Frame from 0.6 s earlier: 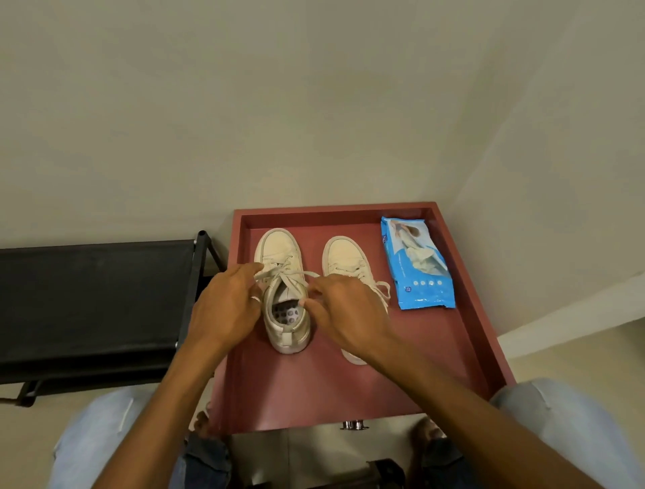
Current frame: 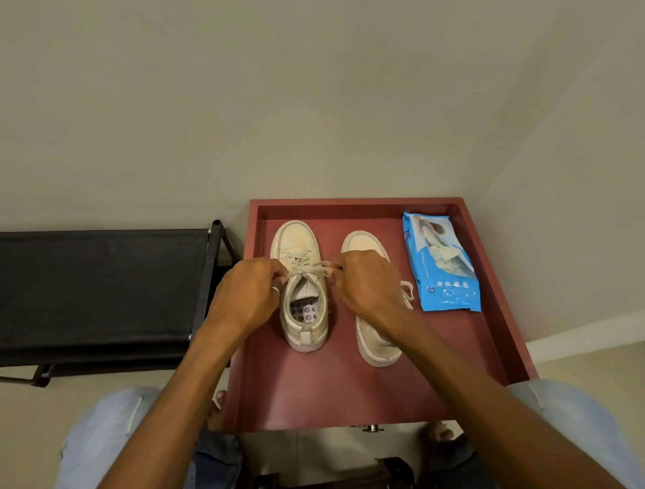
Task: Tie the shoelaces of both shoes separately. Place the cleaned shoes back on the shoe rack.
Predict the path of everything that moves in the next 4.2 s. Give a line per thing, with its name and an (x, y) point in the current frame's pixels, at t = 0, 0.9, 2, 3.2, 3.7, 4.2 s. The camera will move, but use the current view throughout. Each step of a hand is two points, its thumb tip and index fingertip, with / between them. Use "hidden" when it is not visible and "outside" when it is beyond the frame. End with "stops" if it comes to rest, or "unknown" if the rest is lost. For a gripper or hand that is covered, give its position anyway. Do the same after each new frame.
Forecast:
white sneaker (left-foot): (300, 283) (299, 284) (239, 350) outside outside (49, 356)
white sneaker (right-foot): (372, 297) (383, 308) (339, 453) outside outside (25, 369)
left hand: (278, 277)/(286, 273) (330, 336)/(316, 313) (259, 447)/(267, 444) outside outside (60, 374)/(63, 371)
right hand: (335, 268)/(339, 279) (378, 358)/(383, 336) (315, 445)/(299, 435) outside (14, 456)/(25, 445) (81, 377)/(89, 368)

